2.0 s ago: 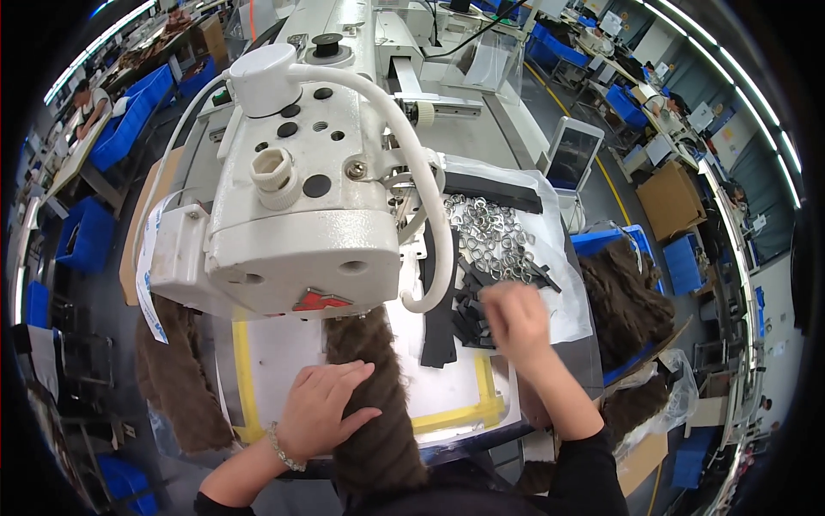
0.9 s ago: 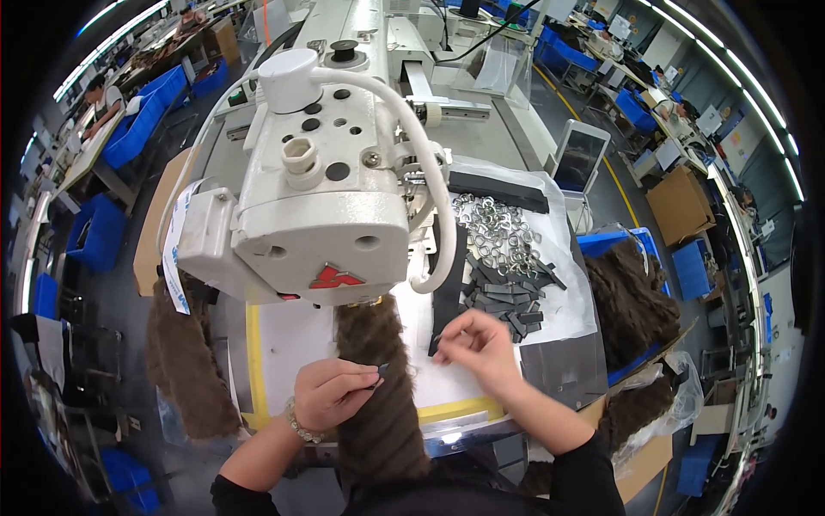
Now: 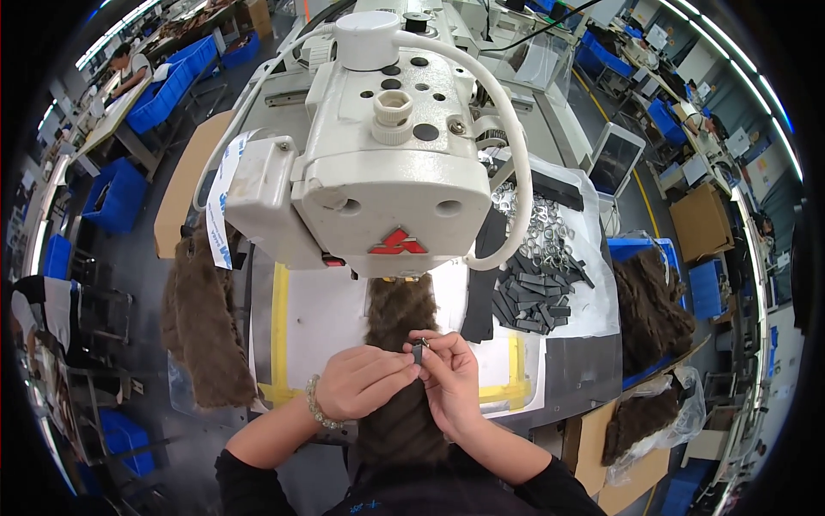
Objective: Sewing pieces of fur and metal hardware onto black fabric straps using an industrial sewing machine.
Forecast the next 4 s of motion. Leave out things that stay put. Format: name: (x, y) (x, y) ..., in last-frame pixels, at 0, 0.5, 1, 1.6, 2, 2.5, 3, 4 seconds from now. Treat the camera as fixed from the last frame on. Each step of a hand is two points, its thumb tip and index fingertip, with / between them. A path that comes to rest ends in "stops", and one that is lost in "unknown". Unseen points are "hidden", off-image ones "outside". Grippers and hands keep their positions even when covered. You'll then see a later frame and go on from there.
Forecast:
brown fur piece: (401, 387) (401, 387) (401, 387) (401, 387) (402, 370) stops
small black fabric tab: (418, 352) (416, 349) (409, 331) (417, 294) (408, 292) hidden hidden hidden
metal D-ring: (423, 342) (417, 340) (409, 324) (417, 287) (407, 288) (416, 288) (411, 285) hidden
left hand: (404, 372)/(411, 371) (404, 368)/(409, 367) (398, 348)/(404, 345) (392, 321)/(398, 310) (393, 313)/(393, 285) (393, 306)/(395, 284) (384, 304)/(391, 285) (386, 298)/(398, 276)
right hand: (422, 349)/(429, 344) (421, 347)/(427, 343) (413, 350)/(417, 332) (422, 298)/(422, 291) (414, 296)/(412, 285) (424, 295)/(420, 284) (417, 289)/(415, 282) (422, 303)/(410, 292)

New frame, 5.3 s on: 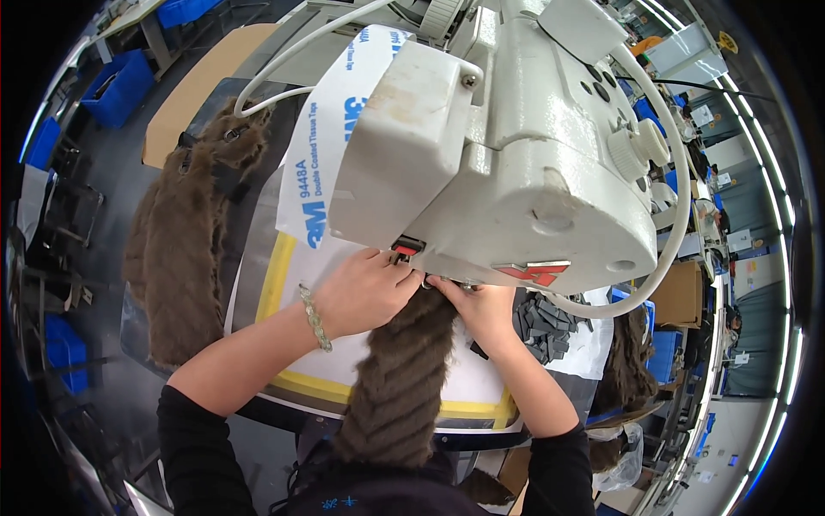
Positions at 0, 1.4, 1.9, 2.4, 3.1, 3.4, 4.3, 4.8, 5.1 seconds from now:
brown fur piece: (402, 372) (404, 371) (402, 371) (407, 372) (403, 369) (405, 370) (410, 430) (435, 443) (438, 447)
metal D-ring: hidden hidden hidden hidden hidden hidden (428, 403) (439, 424) (435, 425)
black fabric strap: hidden hidden hidden hidden hidden hidden (422, 318) (423, 349) (431, 348)
left hand: (401, 285)/(405, 279) (411, 293)/(420, 279) (400, 293)/(415, 277) (399, 290)/(412, 271) (387, 293)/(410, 267) (388, 296)/(414, 269) (390, 460)/(403, 393) (437, 434)/(437, 371) (429, 395)/(434, 350)
right hand: (435, 280)/(446, 264) (445, 287)/(443, 272) (439, 292)/(436, 281) (442, 285)/(442, 274) (432, 289)/(441, 283) (432, 293)/(443, 289) (431, 419)/(428, 373) (440, 421)/(468, 375) (446, 414)/(473, 379)

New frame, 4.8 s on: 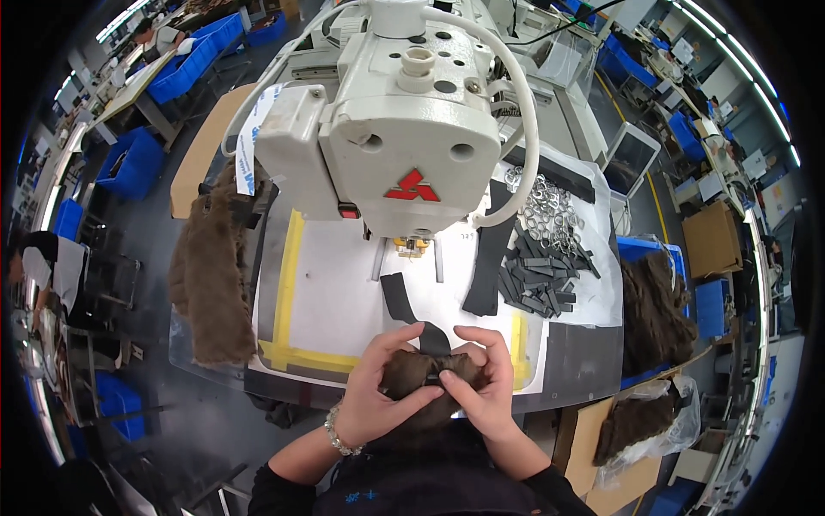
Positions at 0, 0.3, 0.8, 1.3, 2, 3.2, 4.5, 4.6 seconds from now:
brown fur piece: (425, 393) (423, 401) (422, 405) (555, 484) (624, 424) (642, 428) stops
black fabric strap: (406, 310) (413, 308) (418, 313) (590, 375) (669, 397) hidden hidden hidden
black fabric strap: hidden hidden hidden (509, 247) (497, 248) (507, 241) (410, 263) (409, 265)
left hand: (434, 391)/(418, 326) (419, 352)/(413, 308) (426, 353)/(411, 304) (484, 366)/(499, 306) (455, 318)/(476, 291) (462, 284)/(479, 279) (405, 307)/(418, 294) (407, 311)/(418, 294)
right hand: (437, 379)/(455, 330) (441, 371)/(461, 334) (426, 394)/(442, 372) (630, 459)/(620, 446) (667, 431)/(690, 434) (499, 268)/(491, 248) (558, 251)/(554, 238) (557, 252)/(553, 238)

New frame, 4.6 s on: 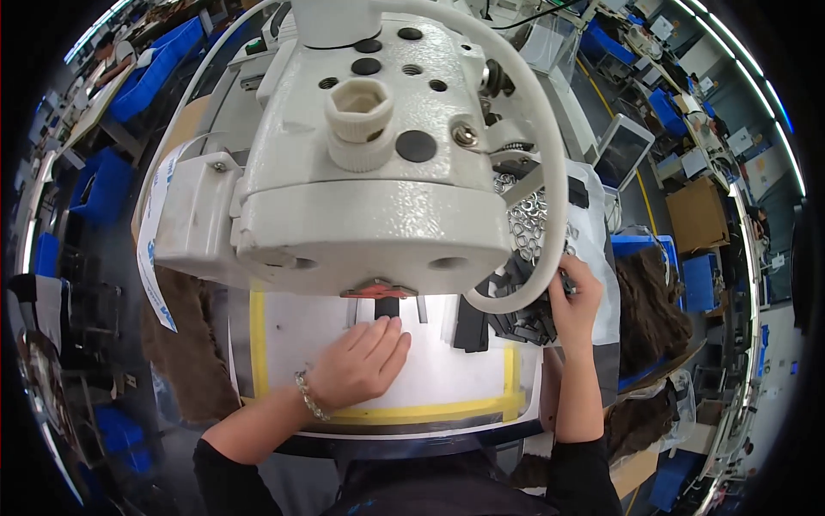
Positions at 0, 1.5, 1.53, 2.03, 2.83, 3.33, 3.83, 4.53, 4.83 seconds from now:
black fabric strap: (387, 308) hidden hidden hidden hidden hidden (387, 291) stops
brown fur piece: hidden hidden hidden hidden hidden hidden (665, 308) (552, 465) (485, 405)
brown fur piece with black backing: hidden hidden hidden hidden hidden hidden hidden (603, 462) (506, 431)
left hand: (390, 350)/(401, 331) (402, 357)/(410, 315) (402, 357)/(410, 315) (402, 356)/(409, 315) (396, 368)/(413, 347) (397, 372)/(419, 357) (404, 392)/(428, 376) (496, 455)/(534, 430) (453, 390)/(462, 359)
right hand: (550, 268)/(546, 255) (506, 292)/(502, 266) (507, 292)/(503, 266) unknown

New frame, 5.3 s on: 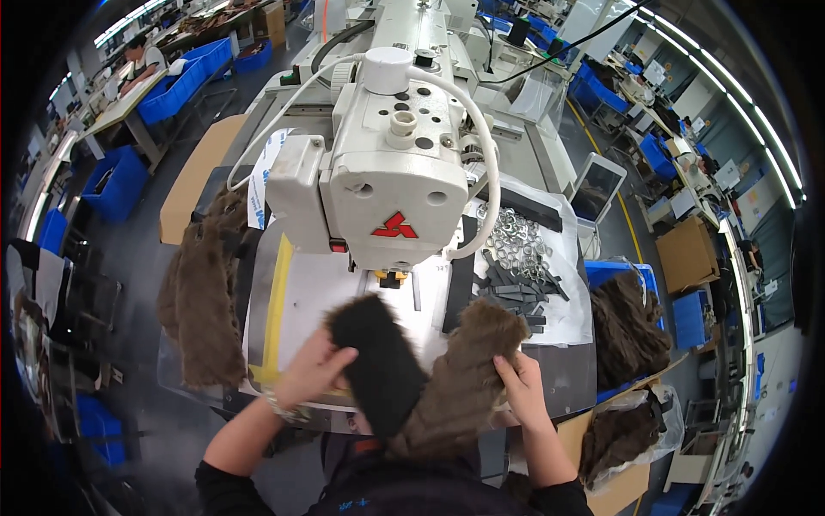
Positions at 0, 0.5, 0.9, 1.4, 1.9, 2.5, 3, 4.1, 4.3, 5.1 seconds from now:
brown fur piece: (462, 381) (398, 370) (395, 378) (390, 376) (392, 376) (384, 365) stops
brown fur piece with black backing: (378, 361) (248, 342) (230, 320) stops
left hand: (349, 350)/(347, 318) (269, 309)/(276, 262) (377, 363)/(399, 346) (372, 363)/(384, 349) (375, 343)/(388, 320) (372, 313)/(376, 301) (367, 311)/(367, 306) stops
right hand: (488, 361)/(480, 354) (406, 342)/(409, 303) (426, 373)/(407, 332) (428, 373)/(394, 322) (421, 346)/(400, 326) (413, 312)/(405, 302) (418, 311)/(411, 302) (416, 313)/(414, 311) (418, 313)/(415, 310) (428, 317)/(413, 297)

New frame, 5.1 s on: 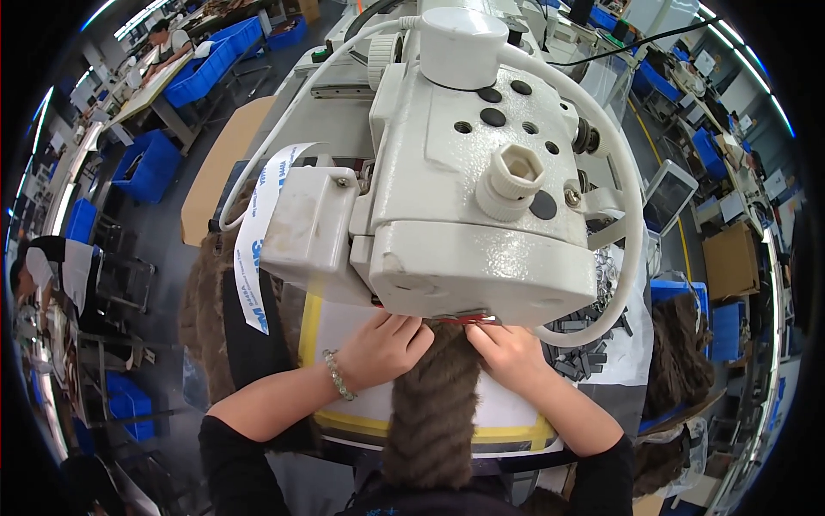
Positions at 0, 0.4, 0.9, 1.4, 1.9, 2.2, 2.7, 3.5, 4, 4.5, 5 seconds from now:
small black fabric tab: hidden hidden hidden hidden hidden hidden hidden (444, 418) (433, 418) (438, 405) (458, 405)
metal D-ring: hidden hidden hidden hidden hidden hidden hidden hidden hidden (481, 364) (461, 384)
left hand: (413, 339)/(415, 333) (415, 338)/(419, 327) (416, 341)/(419, 333) (404, 349)/(411, 334) (438, 355)/(460, 338) (430, 370)/(452, 345) (434, 370)/(451, 348) (440, 429)/(435, 425) (425, 433)/(417, 431) (429, 416)/(424, 418) (443, 424)/(445, 422)
right hand: (484, 345)/(470, 327) (486, 347)/(473, 334) (487, 346)/(475, 331) (475, 393)/(448, 372) (461, 403)/(443, 382) (460, 404)/(441, 383) (572, 326)/(575, 312) (542, 326)/(546, 319) (573, 291)/(571, 287) (494, 360)/(495, 362) (459, 394)/(463, 387)

